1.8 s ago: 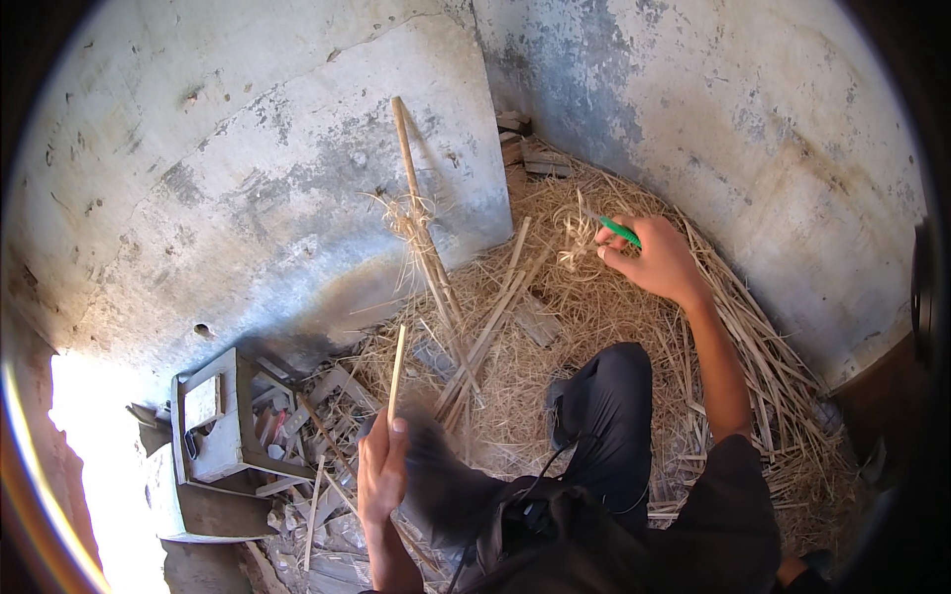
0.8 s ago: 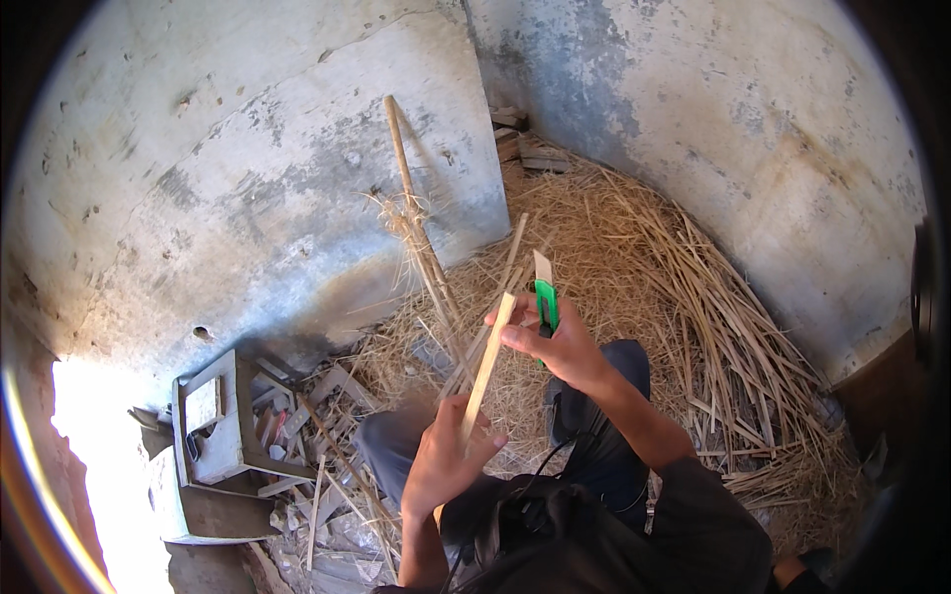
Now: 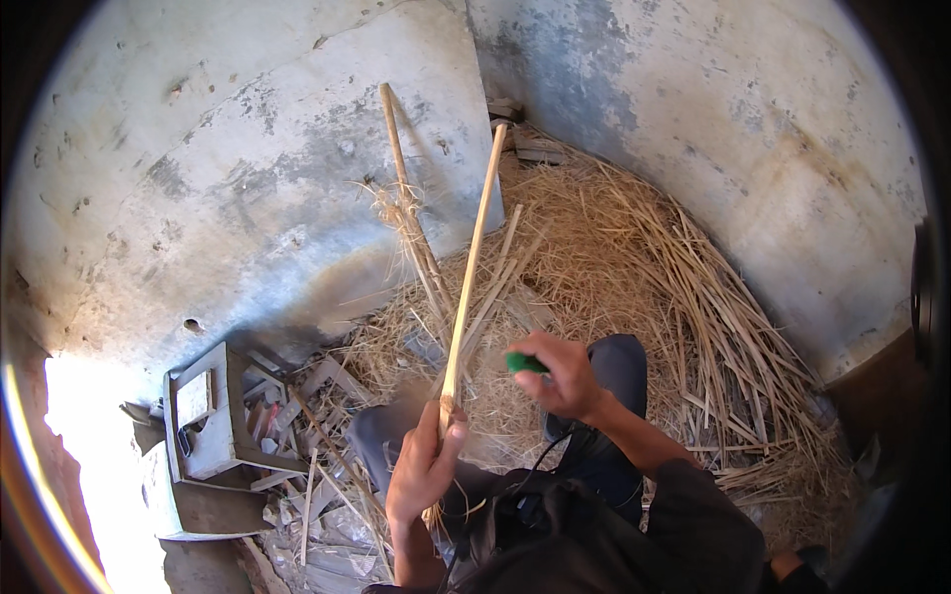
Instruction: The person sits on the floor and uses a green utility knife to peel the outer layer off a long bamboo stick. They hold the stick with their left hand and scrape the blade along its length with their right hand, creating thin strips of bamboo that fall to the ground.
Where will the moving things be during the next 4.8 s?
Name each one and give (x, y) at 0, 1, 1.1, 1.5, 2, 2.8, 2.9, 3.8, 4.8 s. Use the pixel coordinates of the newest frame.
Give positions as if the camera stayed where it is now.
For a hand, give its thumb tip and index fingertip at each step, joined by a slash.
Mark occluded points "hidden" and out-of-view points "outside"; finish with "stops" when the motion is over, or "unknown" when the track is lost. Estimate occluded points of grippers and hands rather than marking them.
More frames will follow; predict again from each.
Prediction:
long split bamboo strip: (468, 290) (496, 280) (492, 283) (492, 293) (494, 302) (503, 345) (515, 367) (502, 308) (495, 320)
green utility knife: (522, 362) (507, 382) (506, 382) (507, 382) (509, 384) (565, 285) (611, 240) (501, 402) (505, 387)
left hand: (466, 423)/(458, 420) (474, 429)/(473, 428) (473, 431)/(474, 430) (471, 432)/(474, 441) (470, 439)/(473, 441) (467, 460)/(472, 462) (471, 469)/(475, 475) (465, 441)/(476, 463) (461, 443)/(475, 469)
right hand: (519, 371)/(513, 344) (506, 396)/(498, 359) (506, 395)/(498, 358) (509, 393)/(500, 359) (507, 394)/(500, 361) (556, 305)/(555, 281) (597, 249)/(596, 233) (495, 418)/(497, 388) (502, 401)/(501, 369)

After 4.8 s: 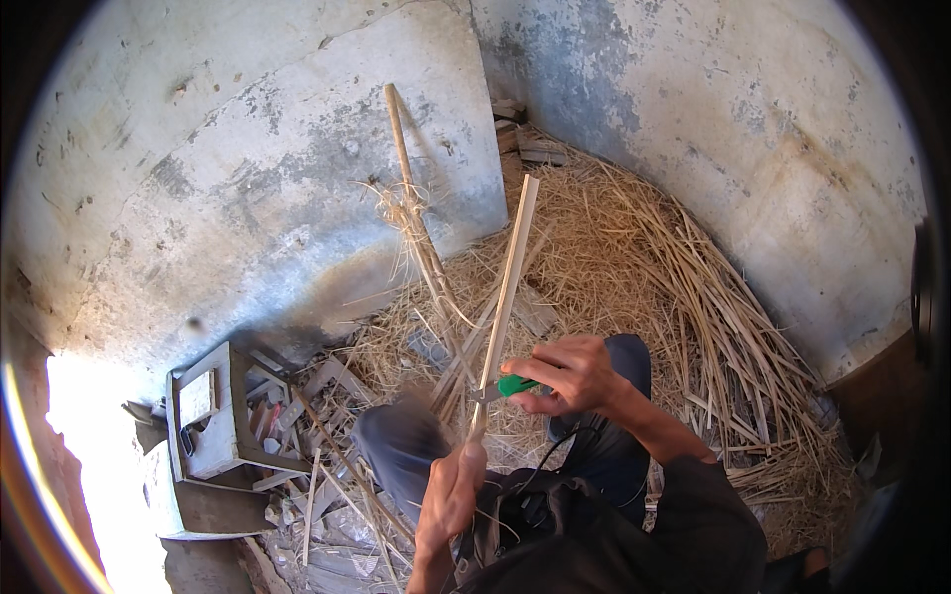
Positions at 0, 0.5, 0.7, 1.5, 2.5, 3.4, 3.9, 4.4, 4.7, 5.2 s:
long split bamboo strip: (501, 319) (501, 333) (500, 343) (502, 322) (500, 302) (499, 330) (486, 372) (606, 349) (631, 353) (627, 348)
green utility knife: (511, 386) (533, 336) (537, 315) (524, 366) (513, 375) (533, 326) (623, 217) (603, 300) (612, 301) (614, 304)
left hand: (467, 442)/(481, 468) (469, 450)/(477, 483) (470, 457)/(477, 488) (472, 447)/(474, 459) (474, 432)/(483, 441) (473, 451)/(479, 448) (465, 476)/(464, 490) (589, 454)/(548, 426) (610, 454)/(571, 419) (595, 436)/(572, 409)
right hand: (508, 399)/(507, 368) (531, 346)/(533, 322) (536, 322)/(537, 299) (523, 377)/(524, 352) (514, 386)/(516, 359) (528, 344)/(532, 321) (616, 219)/(618, 222) (598, 319)/(608, 300) (606, 316)/(617, 302) (607, 317)/(617, 301)

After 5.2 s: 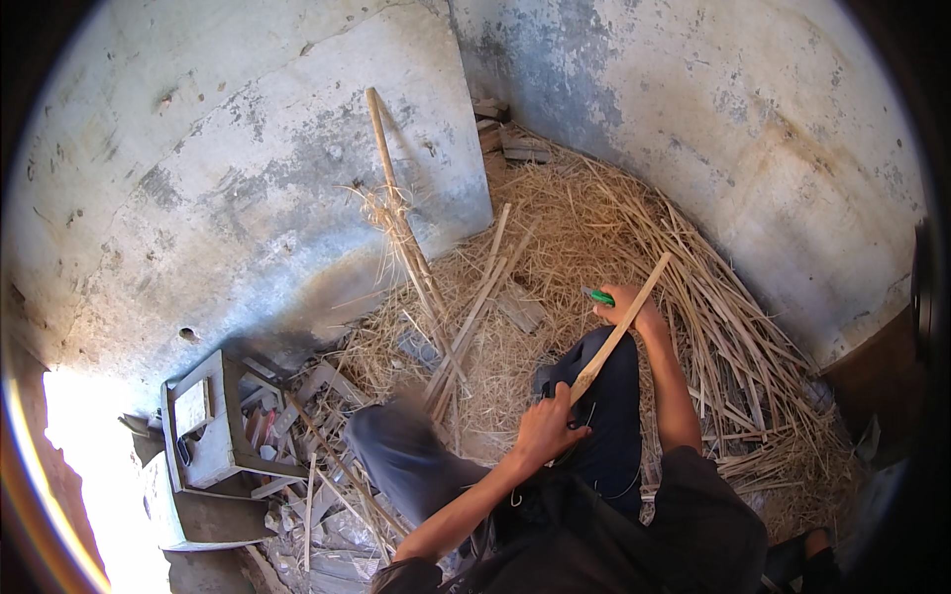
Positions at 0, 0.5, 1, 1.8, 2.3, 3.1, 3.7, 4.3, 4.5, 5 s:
long split bamboo strip: (614, 340) (594, 335) (476, 324) (484, 312) (491, 329) (491, 288) (487, 283) (510, 321) (490, 302) (488, 289)
green utility knife: (600, 297) (601, 296) (600, 295) (516, 301) (532, 303) (509, 374) (505, 376) (599, 245) (540, 332) (500, 388)
left hand: (586, 428)/(561, 402) (571, 413)/(558, 403) (490, 364)/(482, 361) (476, 384)/(494, 381) (466, 453)/(421, 404) (474, 400)/(463, 393) (464, 408)/(465, 418) (476, 440)/(473, 452) (466, 424)/(463, 438) (469, 417)/(461, 428)
right hand: (594, 310)/(604, 294) (597, 311)/(606, 296) (595, 306)/(602, 292) (495, 323)/(481, 309) (497, 331)/(501, 323) (508, 387)/(502, 356) (504, 389)/(500, 357) (587, 253)/(586, 242) (533, 342)/(532, 317) (496, 401)/(500, 374)

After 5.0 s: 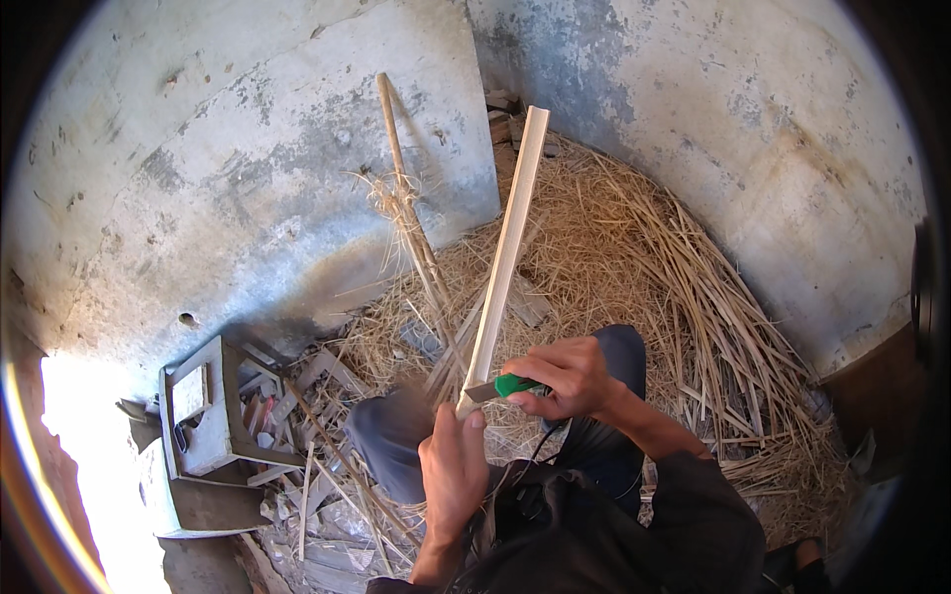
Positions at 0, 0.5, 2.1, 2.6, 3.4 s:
long split bamboo strip: (499, 282) (499, 288) (505, 300) (498, 292) (501, 307)
green utility knife: (508, 385) (519, 365) (521, 367) (508, 388) (529, 355)
left hand: (476, 414)/(466, 425) (475, 427)/(470, 437) (479, 437)/(475, 442) (474, 428)/(469, 435) (473, 441)/(482, 444)
right hand: (504, 398)/(509, 371) (534, 346)/(538, 325) (534, 349)/(539, 327) (508, 397)/(513, 371) (527, 364)/(532, 338)

